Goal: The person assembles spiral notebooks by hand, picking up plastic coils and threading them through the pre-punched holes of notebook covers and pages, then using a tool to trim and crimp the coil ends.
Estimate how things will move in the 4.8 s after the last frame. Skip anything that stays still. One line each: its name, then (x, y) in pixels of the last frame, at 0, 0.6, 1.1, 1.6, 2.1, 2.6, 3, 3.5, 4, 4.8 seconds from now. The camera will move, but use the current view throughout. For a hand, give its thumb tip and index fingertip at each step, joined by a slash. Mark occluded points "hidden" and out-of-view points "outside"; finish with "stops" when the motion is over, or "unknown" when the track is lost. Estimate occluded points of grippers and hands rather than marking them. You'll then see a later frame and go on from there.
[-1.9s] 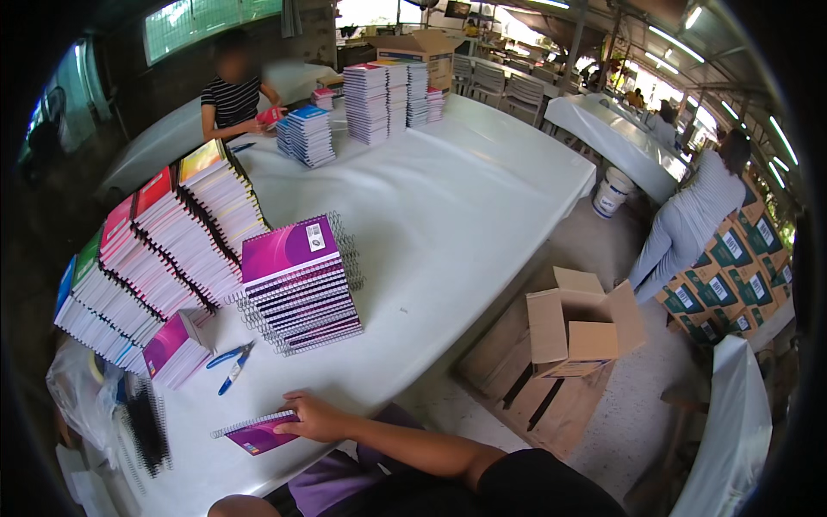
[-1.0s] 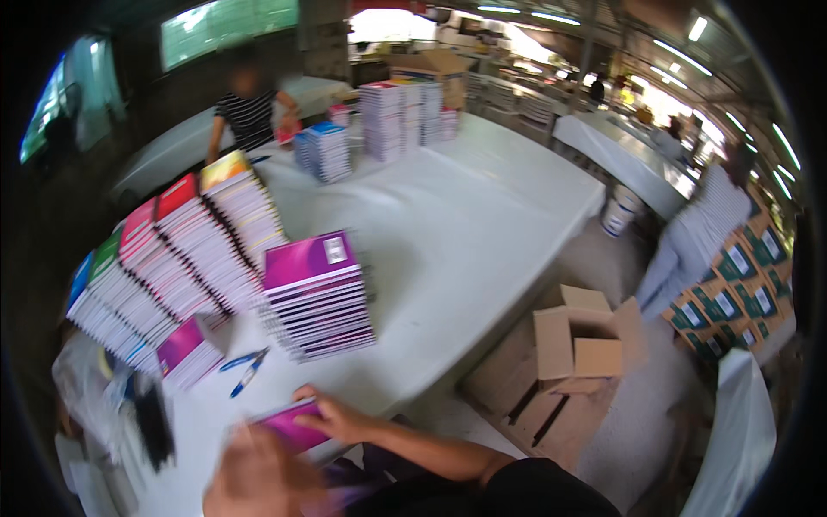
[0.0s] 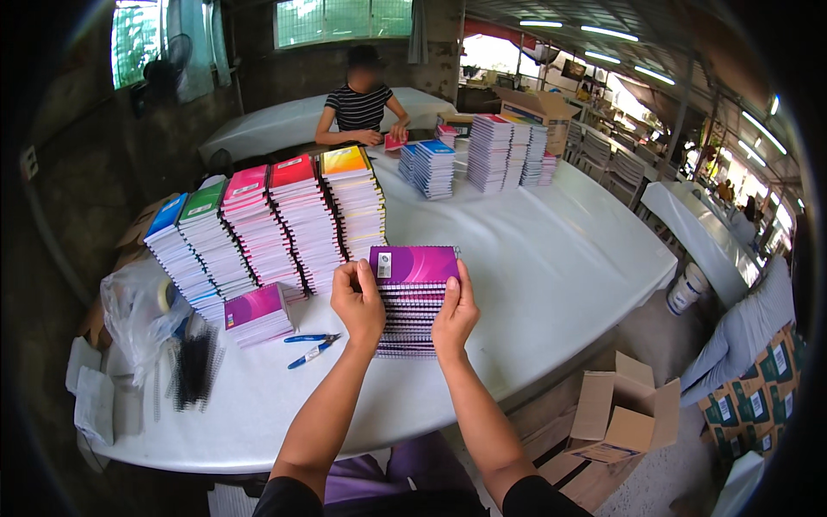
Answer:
purple spiral notebook: (253, 305) (253, 316) (350, 387) (347, 385) (350, 383) (355, 375) (353, 376) (358, 378) (337, 387) (318, 412)
black spiral coil: hidden hidden hidden hidden (218, 388) (303, 373) (302, 364) (316, 362) (292, 375) (266, 388)
left hand: (361, 263)/(363, 269) (261, 339)/(258, 321) (327, 398)/(327, 379) (215, 384)/(206, 378) (214, 369)/(215, 362) (306, 379)/(307, 383) (309, 365)/(308, 375) (321, 376)/(321, 351) (298, 372)/(287, 347) (316, 440)/(283, 404)
right hand: (454, 278)/(459, 261) (401, 371)/(399, 352) (360, 387)/(348, 373) (358, 388)/(347, 376) (361, 384)/(352, 372) (365, 378)/(357, 363) (364, 381)/(356, 367) (366, 387)/(357, 372) (349, 398)/(332, 380) (340, 425)/(316, 400)

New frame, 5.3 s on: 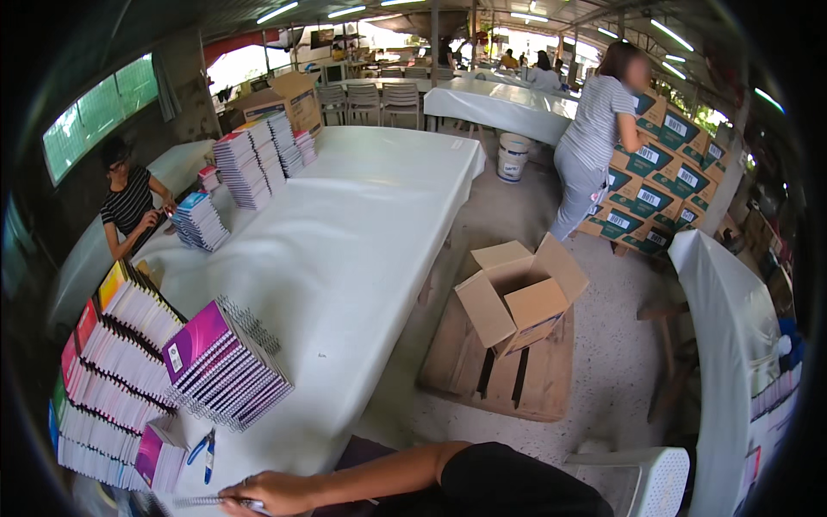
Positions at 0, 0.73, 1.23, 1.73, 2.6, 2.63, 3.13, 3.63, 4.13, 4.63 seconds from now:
purple spiral notebook: (242, 504) (258, 473) (264, 466) (257, 472) (192, 339) stops
black spiral coil: (207, 501) (221, 488) (220, 484) (225, 487) (187, 318) (188, 317) (180, 326) stops
left hand: (277, 510)/(229, 498) (261, 479)/(253, 464) (265, 470)/(259, 462) (266, 467)/(242, 456) (167, 359)/(162, 364) (168, 360)/(167, 368) (166, 467)/(148, 449) (155, 466)/(140, 452) (153, 459)/(153, 462) (151, 460)/(153, 464)
right hand: (256, 508)/(222, 497) (262, 479)/(256, 473) (267, 479)/(262, 473) (263, 476)/(237, 457) (220, 318)/(223, 299) (222, 317)/(224, 301) (274, 376)/(267, 352) (253, 436)/(244, 449) (255, 442)/(246, 452) (251, 444)/(243, 453)

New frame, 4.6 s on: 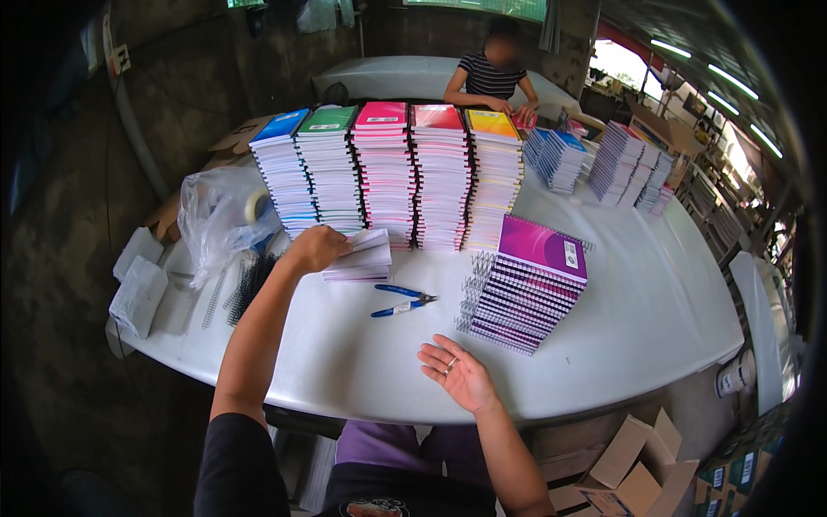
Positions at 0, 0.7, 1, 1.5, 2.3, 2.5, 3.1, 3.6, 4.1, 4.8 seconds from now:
purple spiral notebook: (355, 247) (359, 234) (358, 234) (366, 239) (366, 233) (361, 232) (396, 331) (406, 361) (409, 353) (398, 351)
left hand: (349, 246)/(341, 247) (341, 241)/(342, 244) (339, 240)/(342, 243) (344, 242)/(345, 242) (336, 240)/(341, 244) (350, 247)/(348, 244) (360, 329)/(360, 302) (385, 368)/(382, 349) (283, 299)/(274, 293) (308, 315)/(307, 297)
right hand: (455, 345)/(434, 338) (371, 240)/(384, 253) (372, 243)/(388, 250) (375, 233)/(386, 240) (380, 231)/(388, 219) (379, 228)/(400, 217) (422, 334)/(425, 320) (427, 374)/(435, 362) (420, 370)/(418, 364) (421, 361)/(413, 344)

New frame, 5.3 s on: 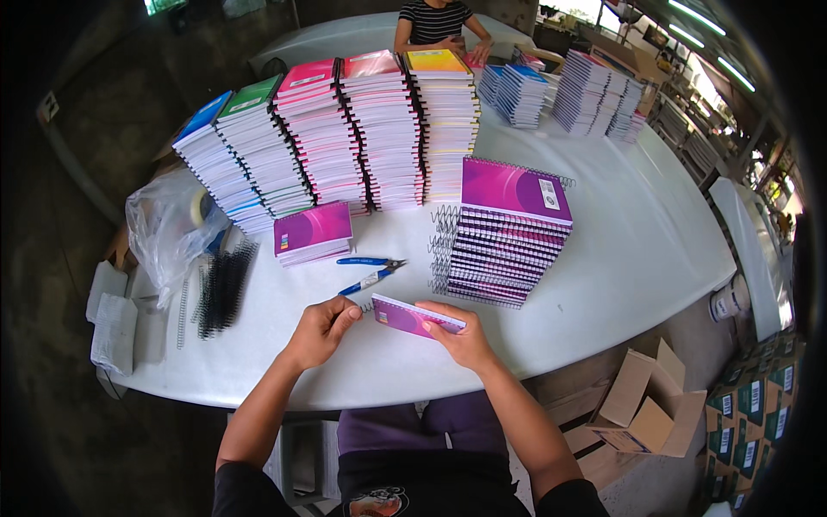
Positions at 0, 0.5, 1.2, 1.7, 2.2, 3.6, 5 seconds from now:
purple spiral notebook: (416, 318) (413, 321) (405, 330) (368, 373) (363, 381) (414, 351) (515, 190)
black spiral coil: (357, 310) (347, 296) (355, 313) (332, 346) (358, 372) (375, 340) (528, 171)
left hand: (356, 310)/(355, 316) (362, 303)/(358, 286) (355, 322)/(361, 300) (333, 362)/(321, 334) (386, 377)/(333, 329) (415, 363)/(424, 344) (448, 182)/(451, 198)
right hand: (426, 325)/(419, 304) (424, 328)/(416, 308) (411, 336)/(399, 318) (381, 381)/(362, 355) (378, 391)/(356, 365) (394, 355)/(393, 346) (562, 210)/(562, 193)

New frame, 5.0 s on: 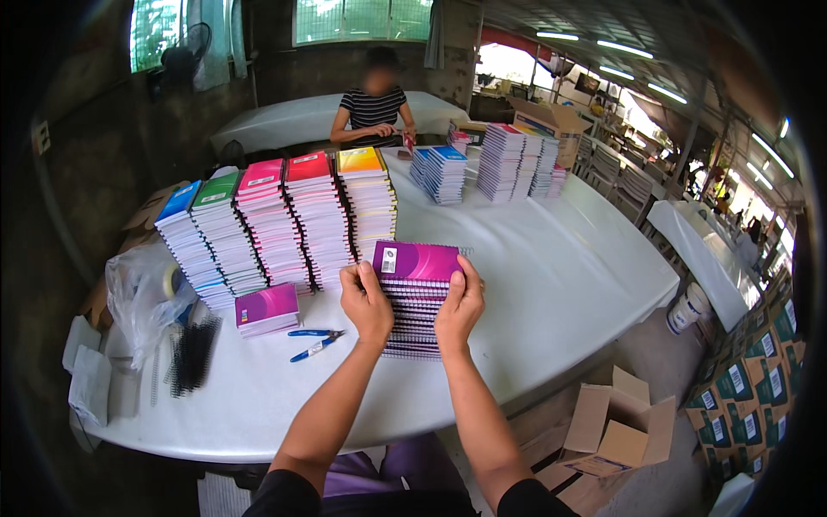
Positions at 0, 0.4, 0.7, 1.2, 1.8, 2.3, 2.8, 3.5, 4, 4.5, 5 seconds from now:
purple spiral notebook: (266, 304) (266, 304) (260, 310) (354, 379) (354, 377) (351, 374) (353, 375) (354, 378) (353, 378) (360, 380) (342, 380)
black spiral coil: hidden hidden hidden hidden hidden (201, 345) (297, 367) (299, 361) (295, 369) (303, 365) (300, 364)
left hand: (362, 263)/(368, 275) (346, 269)/(343, 263) (260, 327)/(261, 311) (198, 345)/(181, 342) (221, 348)/(213, 352) (207, 338)/(200, 346) (300, 368)/(301, 364) (305, 363)/(302, 364) (313, 372)/(315, 362) (323, 374)/(320, 358) (307, 374)/(307, 367)
right hand: (457, 272)/(459, 258) (476, 283)/(488, 274) (403, 361)/(402, 341) (361, 384)/(354, 376) (364, 377)/(355, 364) (361, 377)/(351, 361) (363, 378)/(354, 363) (363, 380)/(353, 367) (361, 382)/(352, 367) (364, 385)/(355, 369) (354, 385)/(342, 369)

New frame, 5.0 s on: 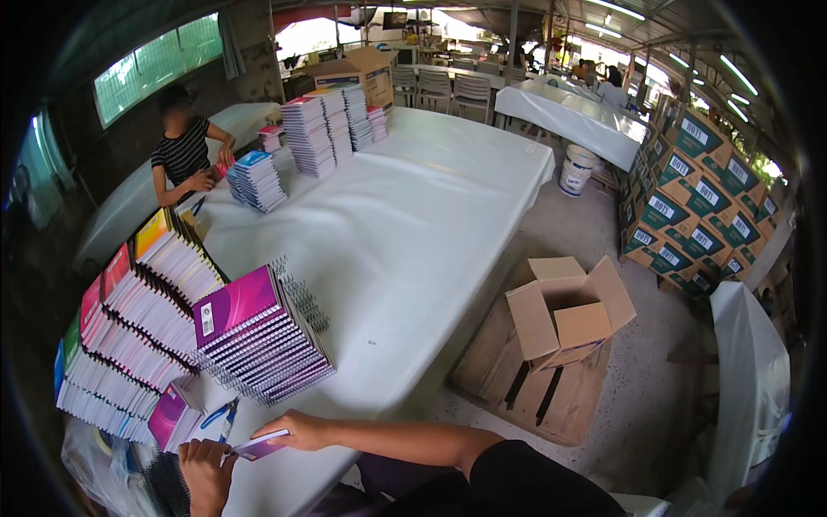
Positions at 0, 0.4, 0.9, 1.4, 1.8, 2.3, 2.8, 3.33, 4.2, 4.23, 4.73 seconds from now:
purple spiral notebook: (261, 445) (257, 446) (261, 446) (268, 460) (269, 473) (293, 486) (305, 488) (304, 483) (253, 479) (254, 479) (276, 450)
black spiral coil: (218, 454) (215, 455) (221, 455) (224, 468) (218, 476) (242, 491) (251, 496) (242, 490) (222, 486) (223, 485) (234, 476)
left hand: (231, 459)/(225, 453) (228, 461)/(223, 453) (229, 456)/(224, 453) (238, 474)/(233, 469) (305, 510)/(250, 488) (319, 502)/(251, 476) (312, 488)/(235, 470) (338, 501)/(277, 468) (224, 467)/(191, 444) (218, 458)/(185, 437) (257, 438)/(252, 455)
right hand: (273, 444)/(253, 436) (273, 443)/(252, 436) (271, 446)/(254, 438) (280, 461)/(260, 454) (287, 474)/(258, 464) (298, 481)/(271, 480) (307, 486)/(277, 479) (300, 485)/(268, 462) (265, 505)/(225, 496) (268, 511)/(229, 504) (265, 460)/(258, 438)

